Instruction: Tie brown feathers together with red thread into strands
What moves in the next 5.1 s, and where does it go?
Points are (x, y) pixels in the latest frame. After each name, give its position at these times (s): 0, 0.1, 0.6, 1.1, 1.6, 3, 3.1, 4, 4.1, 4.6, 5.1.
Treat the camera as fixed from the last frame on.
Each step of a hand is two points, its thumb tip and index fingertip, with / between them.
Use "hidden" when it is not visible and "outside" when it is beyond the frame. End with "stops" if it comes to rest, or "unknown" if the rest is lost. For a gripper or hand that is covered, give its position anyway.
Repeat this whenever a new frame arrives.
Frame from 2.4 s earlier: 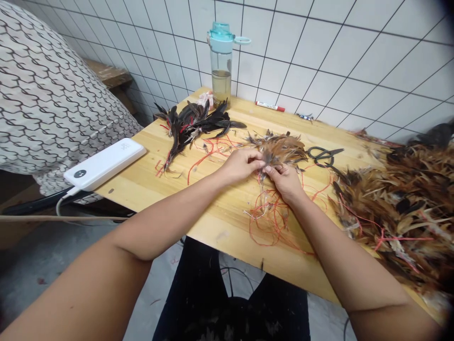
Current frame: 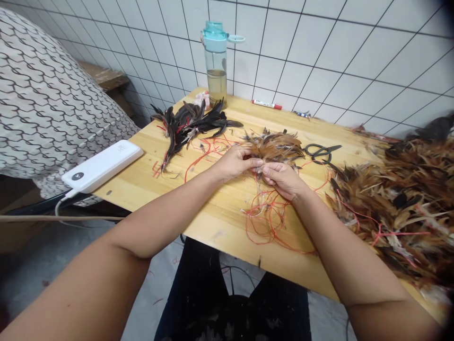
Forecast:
bunch of brown feathers: (263, 152) (263, 152) (264, 154) (264, 154) (272, 146) (271, 145) (271, 145) (269, 147) (269, 147) (265, 148) (265, 148)
left hand: (267, 164)/(262, 164) (267, 165)/(263, 164) (271, 163)/(261, 164) (272, 164)/(265, 165) (249, 145)/(250, 140) (266, 159)/(256, 158) (267, 161)/(258, 160) (262, 153)/(254, 156) (262, 150)/(253, 157) (260, 157)/(255, 159) (263, 160)/(257, 157)
right hand: (261, 169)/(257, 173) (260, 169)/(257, 173) (260, 169)/(259, 172) (260, 172)/(260, 172) (267, 160)/(271, 167) (265, 158)/(263, 168) stops

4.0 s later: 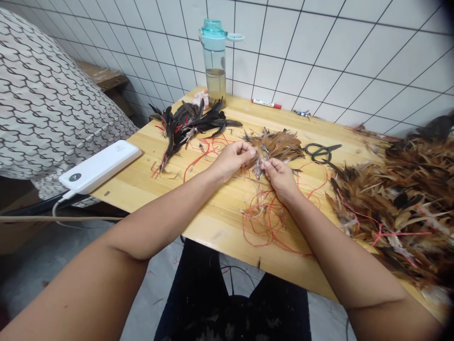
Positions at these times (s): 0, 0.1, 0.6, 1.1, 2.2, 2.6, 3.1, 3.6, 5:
bunch of brown feathers: (269, 147) (268, 147) (265, 148) (265, 148) (278, 144) (282, 144) (281, 142) (278, 143) (276, 145)
left hand: (261, 153)/(253, 156) (261, 150)/(252, 158) (259, 157)/(255, 159) (263, 160)/(256, 157) (249, 156)/(252, 156) (255, 151)/(260, 151) (244, 143)/(244, 144) (273, 149)/(262, 153) (275, 160)/(264, 159)
right hand: (261, 160)/(262, 170) (261, 161)/(262, 170) (260, 163)/(262, 172) (263, 160)/(262, 169) (273, 154)/(273, 162) (275, 153)/(274, 162) (275, 153)/(273, 163) (273, 154)/(270, 164) (266, 161)/(265, 170)

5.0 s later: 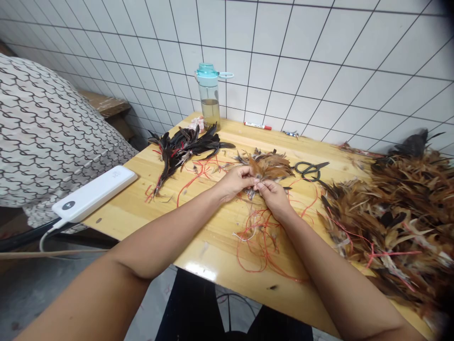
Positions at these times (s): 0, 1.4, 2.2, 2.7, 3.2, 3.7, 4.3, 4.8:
left hand: (264, 182)/(254, 181) (220, 163)/(222, 165) (219, 166)/(219, 167) (223, 159)/(221, 161) (227, 170)/(226, 173) (227, 173)/(227, 173) (258, 171)/(252, 176) (263, 175)/(256, 178)

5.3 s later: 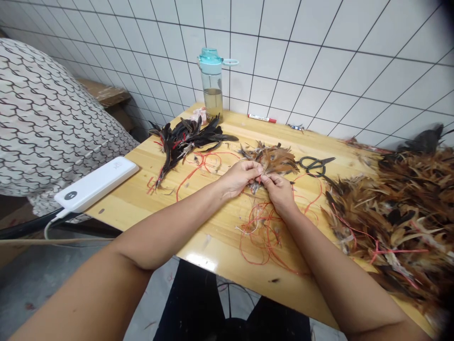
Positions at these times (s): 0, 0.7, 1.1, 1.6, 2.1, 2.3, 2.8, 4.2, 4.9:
left hand: (269, 171)/(261, 174) (263, 166)/(262, 163) (258, 169)/(261, 163) (253, 164)/(255, 158) (254, 166)/(257, 162) (255, 170)/(261, 163) (255, 171)/(256, 173) (246, 152)/(249, 154) (259, 167)/(258, 173)
right hand: (260, 175)/(258, 181) (264, 172)/(264, 179) (265, 173)/(265, 181) (267, 172)/(267, 181) (267, 173)/(267, 180) (266, 172)/(267, 181) (267, 173)/(267, 183) (270, 172)/(271, 178) (264, 173)/(262, 181)

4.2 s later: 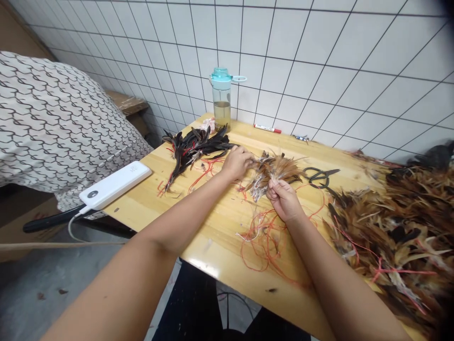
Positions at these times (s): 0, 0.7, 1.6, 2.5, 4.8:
left hand: (250, 161)/(253, 163) (261, 177)/(261, 182) (243, 159)/(247, 157) (238, 157)/(240, 158) (258, 176)/(270, 176)

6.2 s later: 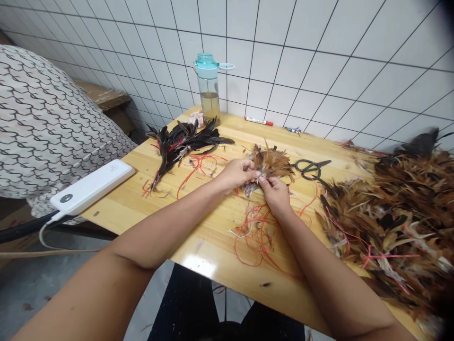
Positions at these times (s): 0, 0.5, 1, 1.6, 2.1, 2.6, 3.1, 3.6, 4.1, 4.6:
left hand: (263, 175)/(254, 175) (259, 177)/(256, 182) (261, 179)/(258, 183) (262, 176)/(260, 171) (265, 179)/(262, 176) (265, 183)/(262, 177) (264, 177)/(257, 180) (265, 182)/(259, 184) (267, 185)/(264, 181) (230, 172)/(232, 171)
right hand: (257, 176)/(258, 183) (255, 181)/(253, 190) (260, 186)/(255, 187) (256, 178)/(252, 178) (255, 179)/(255, 186) (255, 179)/(258, 188) (257, 178)/(254, 187) (255, 181)/(255, 191) (257, 180)/(260, 191) (265, 173)/(267, 184)

